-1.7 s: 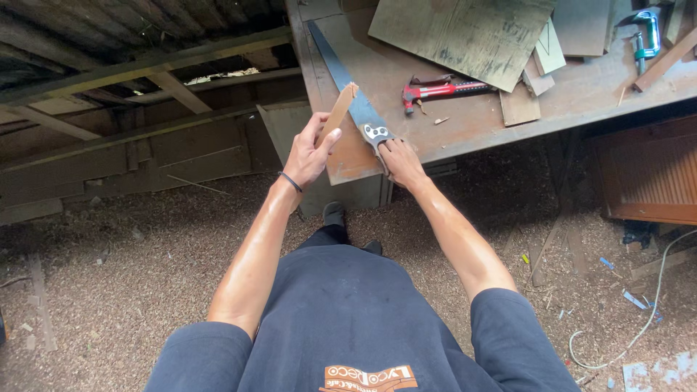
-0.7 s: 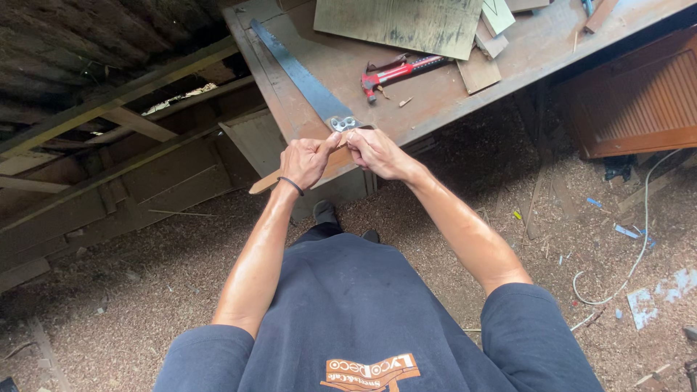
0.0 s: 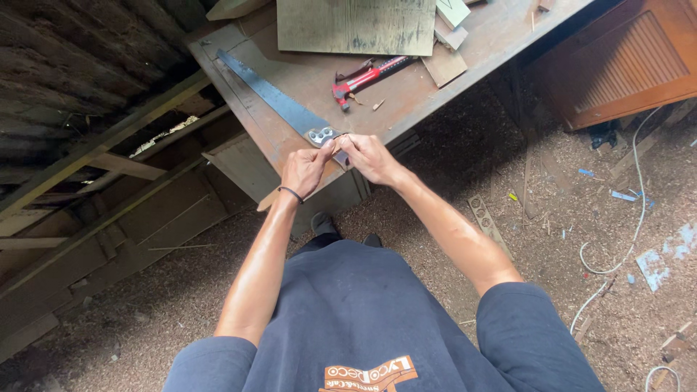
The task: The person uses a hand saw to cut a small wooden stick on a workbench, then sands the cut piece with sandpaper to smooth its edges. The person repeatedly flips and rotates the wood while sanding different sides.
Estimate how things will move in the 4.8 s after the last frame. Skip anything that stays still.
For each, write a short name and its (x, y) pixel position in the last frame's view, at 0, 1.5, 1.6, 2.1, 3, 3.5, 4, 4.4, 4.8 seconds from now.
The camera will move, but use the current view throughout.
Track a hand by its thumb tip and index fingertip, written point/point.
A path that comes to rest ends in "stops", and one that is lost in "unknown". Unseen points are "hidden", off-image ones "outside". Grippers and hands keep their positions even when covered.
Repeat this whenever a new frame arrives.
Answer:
pointed wooden stick: (302, 174) (302, 161) (299, 169) (264, 205) (286, 216) (292, 211) (286, 203) (293, 207) (299, 206)
left hand: (330, 144)/(316, 171) (313, 144)/(319, 157) (313, 150)/(318, 159) (309, 160)/(310, 176) (330, 177)/(330, 186) (331, 170)/(329, 185) (325, 163)/(325, 176) (330, 170)/(329, 185) (331, 163)/(330, 179)
right hand: (341, 138)/(339, 150) (343, 123)/(345, 125) (338, 128)/(345, 135) (314, 174)/(324, 192) (328, 186)/(340, 206) (331, 184)/(343, 202) (323, 180)/(332, 192) (327, 182)/(338, 196) (328, 177)/(333, 190)

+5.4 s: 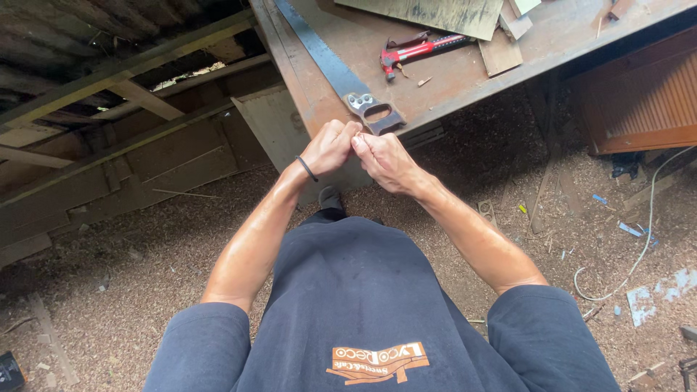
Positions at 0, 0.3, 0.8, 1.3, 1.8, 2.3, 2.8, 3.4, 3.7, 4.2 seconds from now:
hand saw: (331, 65) (331, 65) (331, 65) (331, 65) (331, 65) (331, 65) (330, 66) (327, 79) (350, 89) (382, 118)
pointed wooden stick: (327, 163) (329, 161) (331, 161) (327, 160) (302, 158) (310, 159) (309, 160) (291, 174) (317, 178) (323, 180)
left hand: (356, 126)/(348, 145) (361, 128)/(353, 152) (365, 122)/(356, 143) (360, 119)/(346, 149) (320, 93)/(321, 129) (317, 101)/(324, 110) (318, 102)/(326, 109) (300, 114)/(307, 122) (314, 121)/(323, 122) (332, 138)/(336, 144)
right hand: (356, 138)/(361, 157) (360, 140)/(366, 158) (367, 142)/(365, 144) (358, 143)/(358, 143) (387, 139)/(398, 150) (381, 128)/(392, 107) (367, 141)/(372, 126) (359, 151)/(369, 153) (366, 176)/(378, 189) (374, 203)/(385, 217)

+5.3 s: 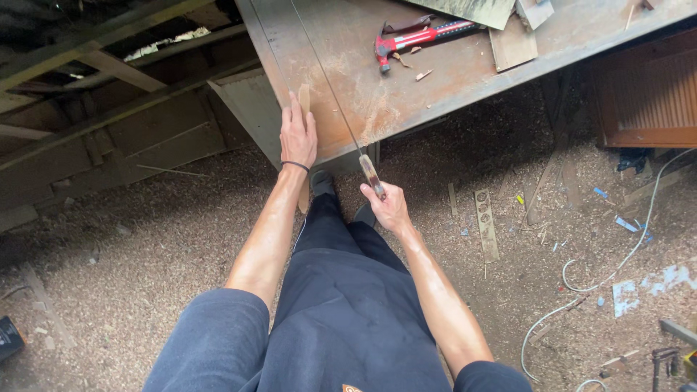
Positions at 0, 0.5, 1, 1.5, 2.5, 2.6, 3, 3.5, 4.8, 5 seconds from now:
hand saw: (335, 96) (333, 123) (319, 122) (319, 139) (335, 175) (331, 165) (333, 170) (345, 181) (352, 181) (355, 187)
pointed wooden stick: (304, 149) (311, 165) (311, 174) (313, 188) (318, 194) stops
left hand: (308, 115)/(290, 92) (323, 137)/(314, 120) (317, 135)/(316, 132) (322, 147)/(318, 148) (322, 147)/(319, 144) (322, 147)/(319, 144) (321, 146)/(318, 143) stops
right hand: (363, 188)/(377, 202) (363, 197)/(368, 214) (357, 184)/(358, 208) (357, 198)/(357, 221) (368, 221)/(372, 244) (370, 222)/(375, 245) (374, 229)/(381, 252) (386, 233)/(395, 255) (399, 233)/(409, 254) (405, 241)/(415, 262)

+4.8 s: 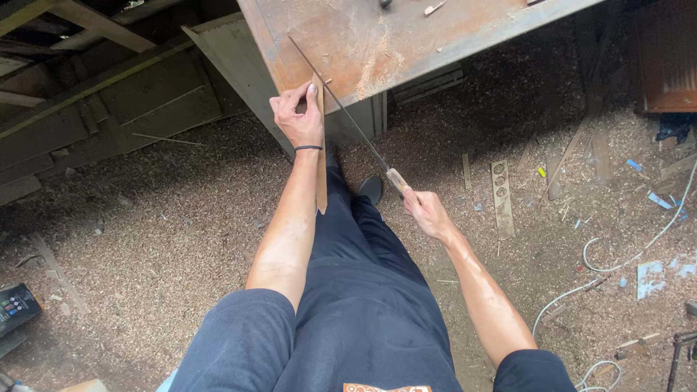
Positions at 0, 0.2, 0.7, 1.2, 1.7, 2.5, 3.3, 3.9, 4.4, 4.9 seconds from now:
hand saw: (348, 117) (353, 124) (357, 132) (357, 129) (336, 94) (377, 154) (340, 72) (322, 48) (327, 59) (339, 71)
pointed wooden stick: (320, 144) (317, 144) (321, 145) (319, 144) (320, 146) (323, 147) (289, 140) (293, 135) (304, 138) (307, 127)
left hand: (312, 87)/(310, 83) (310, 86)/(307, 82) (312, 87)/(309, 82) (310, 86)/(308, 81) (316, 90)/(314, 86) (319, 88)/(316, 86) (323, 102)/(317, 87) (321, 94)/(319, 83) (323, 90)/(319, 81) (325, 80)/(322, 73)
right hand: (405, 189)/(415, 214) (412, 198)/(422, 222) (412, 195)/(424, 219) (413, 192)/(425, 216) (394, 170)/(408, 195) (433, 218)/(442, 243) (383, 145)/(389, 174) (354, 128)/(354, 160) (352, 127)/(349, 158) (359, 130)/(357, 163)

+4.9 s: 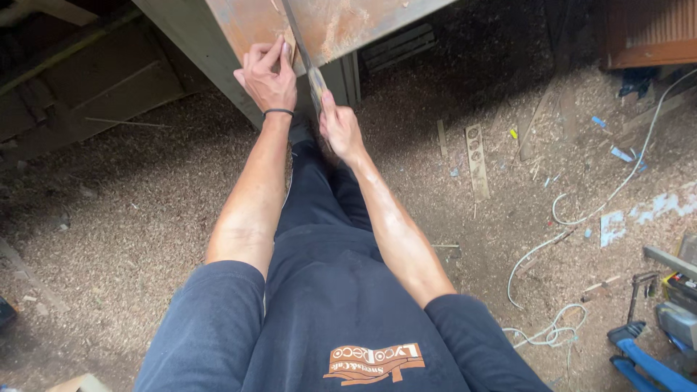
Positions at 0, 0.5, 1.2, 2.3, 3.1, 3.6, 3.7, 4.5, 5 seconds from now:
hand saw: (294, 27) (316, 78) (337, 94) outside outside stops
pointed wooden stick: (274, 98) (271, 92) (271, 83) (261, 64) outside outside outside outside outside
left hand: (287, 45)/(283, 37) (284, 40)/(280, 32) (284, 31)/(282, 26) (255, 11)/(272, 9) outside outside outside outside outside
right hand: (328, 95)/(330, 132) (354, 153)/(358, 183) (383, 175)/(389, 203) (316, 20)/(329, 25) outside outside outside outside outside

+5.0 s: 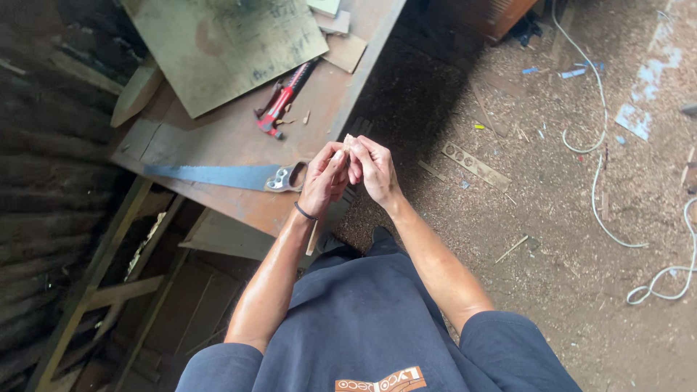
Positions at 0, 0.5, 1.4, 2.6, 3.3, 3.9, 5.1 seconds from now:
pointed wooden stick: (327, 196) (334, 175) (348, 168) (333, 165) (340, 147) (398, 51) outside
left hand: (339, 152)/(349, 157) (355, 133)/(363, 140) (342, 113)/(359, 126) (351, 133)/(349, 132) (359, 119)/(359, 120) (408, 14)/(406, 16) outside
right hand: (355, 141)/(354, 163) (375, 128)/(370, 140) (385, 112)/(385, 132) (353, 118)/(355, 138) (364, 101)/(365, 118) (409, 27)/(407, 25) outside

